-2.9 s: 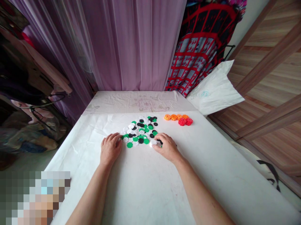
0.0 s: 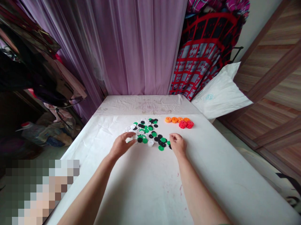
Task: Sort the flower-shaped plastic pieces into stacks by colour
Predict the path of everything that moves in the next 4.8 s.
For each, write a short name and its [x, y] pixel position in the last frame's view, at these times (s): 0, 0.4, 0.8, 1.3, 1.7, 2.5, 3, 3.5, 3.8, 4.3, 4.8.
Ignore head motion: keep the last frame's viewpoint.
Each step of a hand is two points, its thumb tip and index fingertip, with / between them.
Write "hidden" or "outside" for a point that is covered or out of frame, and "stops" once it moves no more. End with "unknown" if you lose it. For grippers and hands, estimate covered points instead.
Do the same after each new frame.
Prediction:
white flower piece: [135, 137] [151, 140] [151, 141] [151, 141] [151, 141] hidden hidden hidden hidden hidden hidden
white flower piece: hidden hidden hidden hidden hidden [138, 133] [138, 134] [140, 135] [141, 135] [148, 139] [151, 141]
left hand: [135, 140]/[136, 135] [151, 144]/[152, 139] [151, 147]/[151, 138] [151, 145]/[150, 139] [149, 144]/[149, 138] [138, 135]/[138, 132] [137, 137]/[139, 132] [141, 137]/[141, 133] [141, 137]/[141, 134] [146, 140]/[147, 136] [150, 144]/[150, 139]

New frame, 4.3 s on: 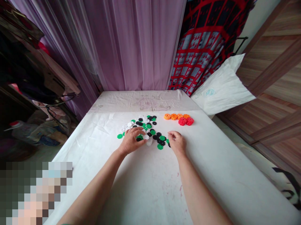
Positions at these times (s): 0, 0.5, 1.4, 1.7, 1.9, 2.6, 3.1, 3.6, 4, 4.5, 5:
white flower piece: hidden hidden [137, 133] [137, 133] [137, 133] [148, 139] [149, 140] [149, 140] [149, 140] hidden hidden
white flower piece: hidden hidden hidden hidden hidden hidden hidden [142, 130] [143, 131] [148, 137] [149, 139]
left hand: [144, 139]/[144, 135] [148, 142]/[148, 137] [137, 135]/[137, 131] [137, 135]/[137, 132] [136, 135]/[137, 132] [148, 142]/[148, 137] [141, 134]/[143, 132] [142, 132]/[144, 129] [143, 133]/[144, 132] [148, 140]/[149, 136] [149, 140]/[149, 137]

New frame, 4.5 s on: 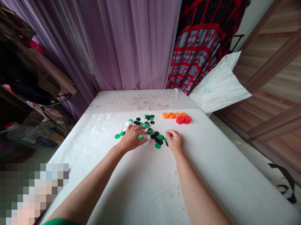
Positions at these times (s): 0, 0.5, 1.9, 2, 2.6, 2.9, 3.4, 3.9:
white flower piece: hidden hidden hidden hidden [138, 131] [147, 136] [147, 138] hidden
left hand: [146, 139]/[147, 136] [146, 140]/[147, 136] [138, 139]/[140, 136] [138, 138]/[140, 136] [138, 134]/[140, 130] [146, 138]/[149, 135] [145, 141]/[147, 134] [114, 135]/[116, 131]
right hand: [167, 133]/[165, 133] [167, 133]/[165, 133] [167, 133]/[165, 133] [167, 133]/[165, 133] [167, 133]/[165, 133] [167, 133]/[165, 133] [167, 133]/[165, 133] [149, 144]/[152, 132]

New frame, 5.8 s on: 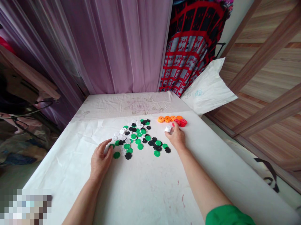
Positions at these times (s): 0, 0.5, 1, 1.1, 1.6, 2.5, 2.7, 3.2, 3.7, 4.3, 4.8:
right hand: [167, 132]/[172, 122] [167, 131]/[172, 123] [171, 138]/[168, 135] [170, 138]/[167, 136] [170, 134]/[167, 132] [171, 131]/[167, 129] [170, 130]/[167, 129] [173, 133]/[168, 131] [170, 141]/[166, 140] [170, 134]/[168, 129] [166, 127]/[164, 122]

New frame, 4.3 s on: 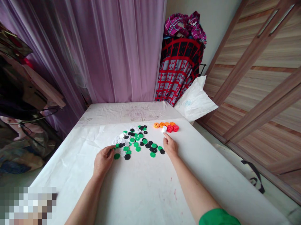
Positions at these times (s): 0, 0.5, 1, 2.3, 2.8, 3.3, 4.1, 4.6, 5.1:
left hand: [113, 150]/[116, 147] [114, 150]/[116, 148] [114, 150]/[116, 147] [127, 156]/[128, 150] [122, 152]/[119, 144] [130, 158]/[128, 146] [125, 155]/[121, 147] [131, 160]/[135, 153] [110, 151]/[112, 146]
right hand: [165, 138]/[163, 134] [162, 132]/[160, 128] [162, 132]/[160, 129] [136, 138]/[136, 133] [124, 143]/[124, 136] [144, 150]/[140, 145] [147, 153]/[144, 150] [141, 161]/[137, 160] [141, 162]/[137, 160]

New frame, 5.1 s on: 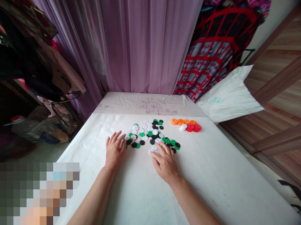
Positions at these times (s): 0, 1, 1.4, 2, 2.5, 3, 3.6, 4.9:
white flower piece: [154, 148] [155, 151] [154, 151] [146, 150] stops
white flower piece: hidden [158, 141] [158, 141] [158, 141] [157, 141] [157, 144] [157, 145] [146, 150]
right hand: [154, 157]/[150, 154] [156, 153]/[155, 149] [154, 153]/[155, 151] [147, 152]/[147, 151] [157, 145]/[155, 143] [158, 147]/[156, 142] [158, 148]/[158, 143] [146, 152]/[146, 147]

